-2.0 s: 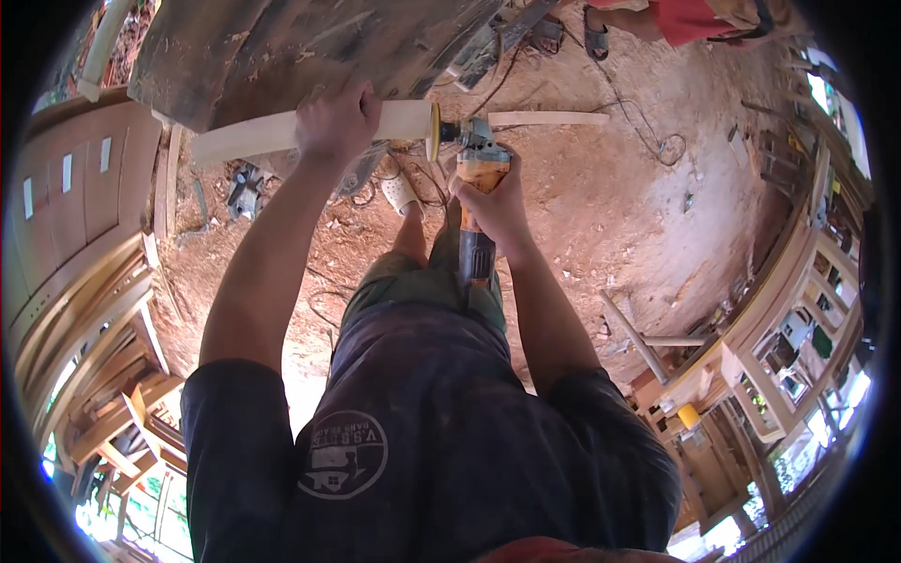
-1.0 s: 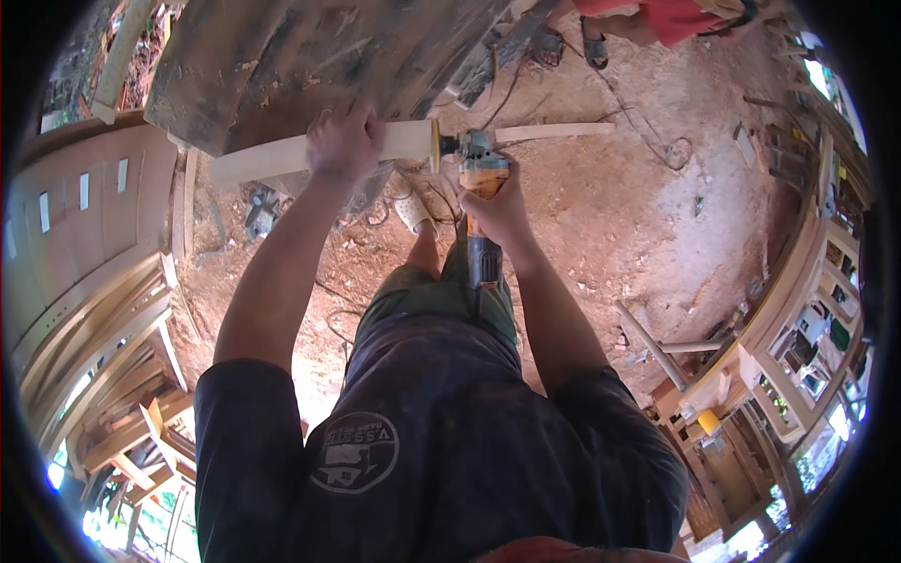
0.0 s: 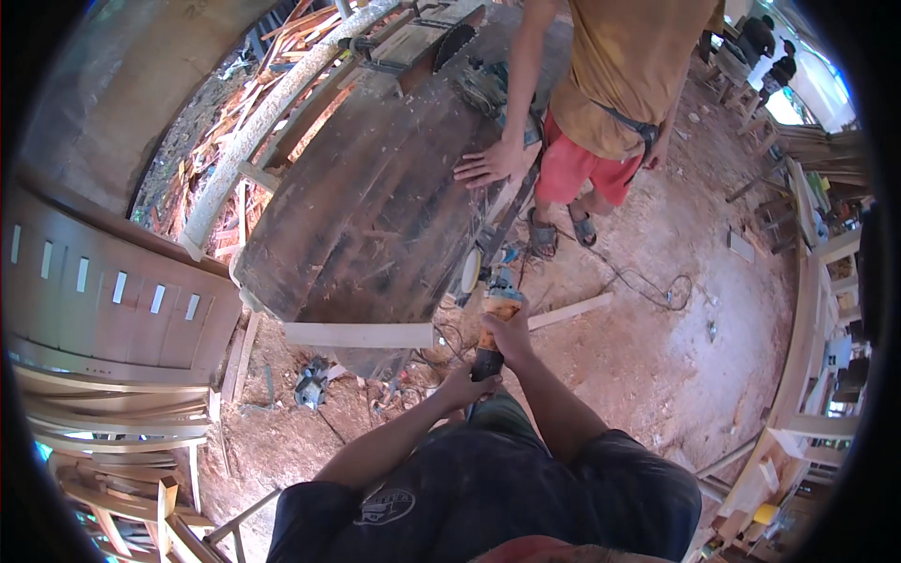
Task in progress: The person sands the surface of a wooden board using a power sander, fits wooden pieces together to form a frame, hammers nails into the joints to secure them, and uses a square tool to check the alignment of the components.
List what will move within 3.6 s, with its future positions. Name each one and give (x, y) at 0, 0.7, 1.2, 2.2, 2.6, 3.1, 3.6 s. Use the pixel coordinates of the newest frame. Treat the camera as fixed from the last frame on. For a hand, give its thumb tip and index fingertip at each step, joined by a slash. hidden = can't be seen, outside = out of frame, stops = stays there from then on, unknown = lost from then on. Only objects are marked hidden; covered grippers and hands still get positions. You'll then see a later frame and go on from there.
orange angle grinder with sanding disc: (496, 324) (419, 257) (409, 214) (409, 214) (409, 214) hidden hidden
curved pale wooden slat: (359, 335) (353, 336) (381, 323) (518, 386) (584, 411) (721, 364) (822, 353)
left hand: (502, 379)/(489, 383) (457, 299)/(450, 288) (416, 249)/(385, 243) (484, 393)/(487, 349) (601, 417)/(623, 374) (718, 371)/(736, 330) (822, 337)/(837, 315)
right hand: (484, 317)/(507, 295) (439, 287)/(441, 269) (585, 414)/(588, 418) (561, 450)/(560, 447) (591, 514)/(588, 513) (665, 434)/(664, 430) (812, 340)/(814, 341)

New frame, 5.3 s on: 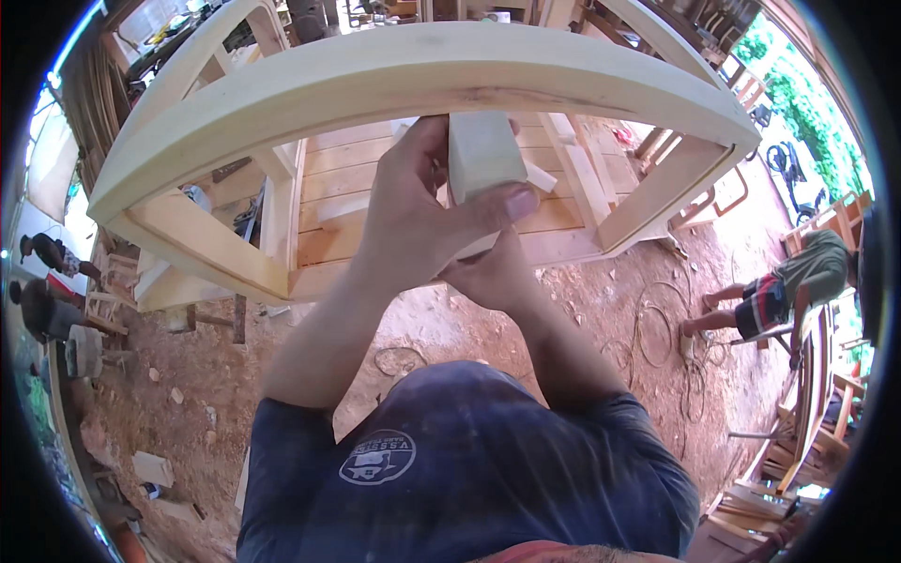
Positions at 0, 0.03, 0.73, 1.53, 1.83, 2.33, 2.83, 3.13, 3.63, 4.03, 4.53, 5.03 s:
curved pale wooden slat: (481, 183) (483, 179) (478, 213) (476, 200) (494, 183) (491, 149) (496, 147) (496, 138) (492, 142) (487, 144) (484, 161) (486, 144)
left hand: (525, 219)/(498, 113) (528, 209)/(498, 116) (558, 205)/(530, 123) (541, 212)/(522, 140) (518, 155)/(524, 124) (504, 152)/(496, 103) (505, 150)/(491, 105) (496, 152)/(490, 103) (498, 151)/(493, 105) (491, 143)/(494, 105) (482, 145)/(498, 113) (484, 138)/(500, 101)
right hand: (439, 256)/(446, 193) (439, 255)/(448, 192) (438, 264)/(449, 220) (435, 257)/(447, 216) (438, 259)/(453, 200) (525, 175)/(509, 103) (524, 148)/(501, 103) (527, 144)/(498, 91) (527, 138)/(500, 93) (497, 128)/(486, 108) (513, 135)/(495, 95) (521, 144)/(500, 83)

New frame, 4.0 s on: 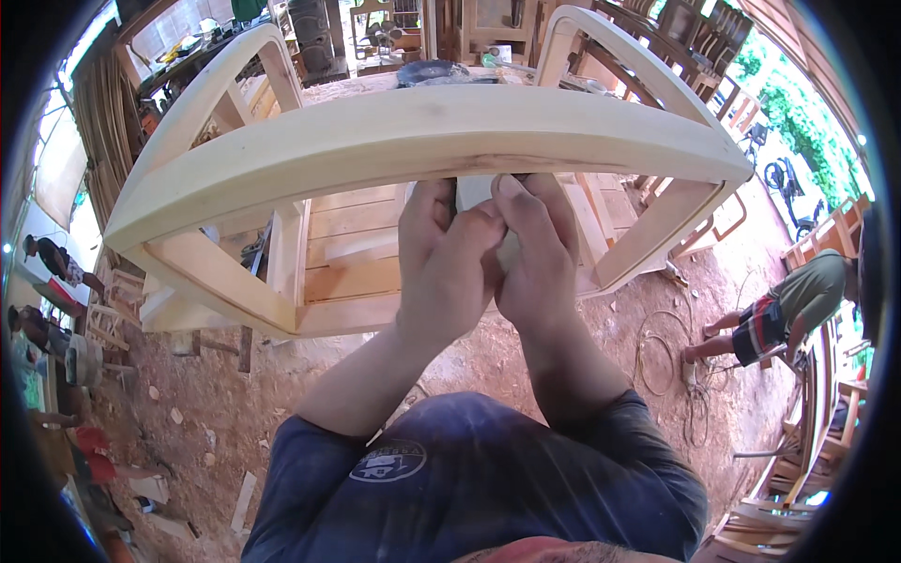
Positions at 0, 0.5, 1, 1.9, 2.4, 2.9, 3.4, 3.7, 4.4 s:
curved pale wooden slat: (487, 211) (484, 227) (486, 212) (488, 218) (472, 278) stops
claw hammer with wooden handle: (246, 342) (246, 342) (246, 342) (246, 342) (246, 342) (246, 342) (252, 308) (213, 327) (431, 405)
left hand: (491, 205)/(495, 166) (483, 208)/(499, 174) (485, 200)/(501, 163) (515, 247)/(501, 162) (540, 242)/(504, 142) (292, 375)/(283, 367) (267, 343)/(266, 350) (245, 362)/(240, 367) (369, 397)/(351, 368)
right hand: (497, 191)/(488, 170) (511, 197)/(496, 155) (518, 207)/(501, 145) (561, 194)/(511, 152) (594, 177)/(542, 137) (495, 350)/(497, 340) (386, 408)/(391, 393) (381, 409)/(387, 394) (423, 406)/(427, 402)

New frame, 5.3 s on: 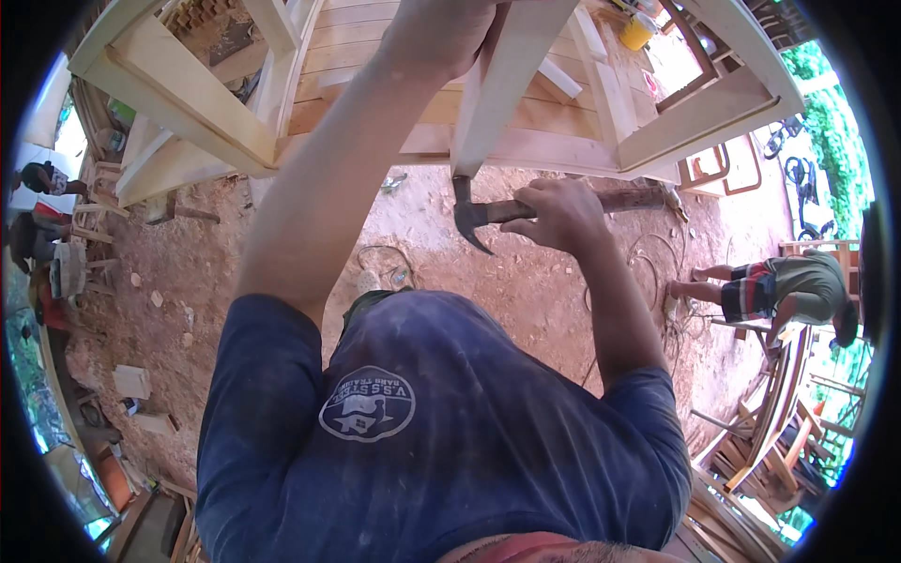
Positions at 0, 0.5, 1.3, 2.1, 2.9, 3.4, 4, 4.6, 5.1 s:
curved pale wooden slat: (507, 70) (507, 62) (496, 62) (502, 55) (508, 49) (509, 92) (526, 126) (514, 140) (573, 116)
claw hammer with wooden handle: (556, 207) (549, 229) (600, 167) (557, 278) (479, 273) (415, 296) (363, 299) (364, 308) (368, 324)
left hand: outside outside outside outside (542, 2)/outside (455, 178)/(461, 135) (454, 183)/(450, 142) (459, 181)/(455, 142) (463, 180)/(468, 138)
right hand: (512, 230)/(530, 212) (510, 249)/(535, 229) (559, 159)/(580, 139) (530, 287)/(532, 275) (450, 277)/(462, 262) (404, 301)/(417, 300) (359, 309)/(370, 311) (363, 322)/(373, 325) (373, 329)/(386, 332)

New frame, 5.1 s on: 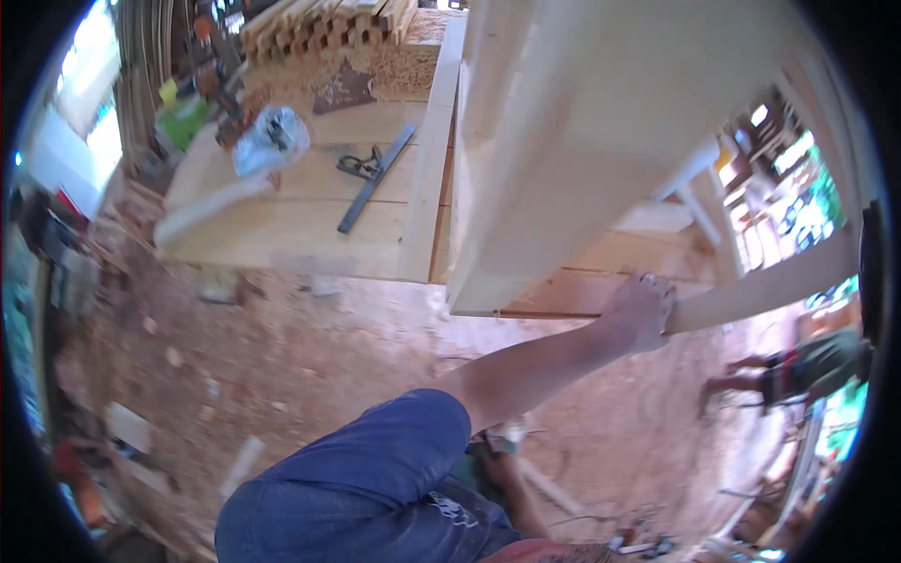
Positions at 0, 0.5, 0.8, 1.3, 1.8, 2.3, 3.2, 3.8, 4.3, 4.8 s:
curved pale wooden slat: (760, 289) (774, 258) (777, 312) (769, 292) (769, 292) (769, 292) hidden hidden hidden hidden
claw hammer with wooden handle: (493, 453) (529, 449) (562, 444) (649, 420) (635, 318) (603, 212) (603, 212) (603, 212) (603, 212) hidden
left hand: (663, 332)/(667, 289) (677, 276)/(693, 281) (685, 314)/(683, 313) (638, 361)/(638, 351) (371, 179)/(375, 172) outside outside stops
right hand: (485, 454)/(493, 455) (523, 462)/(535, 462) (522, 468)/(534, 467) (626, 417)/(641, 406) (624, 283)/(633, 262) (806, 401)/(804, 394) outside outside stops

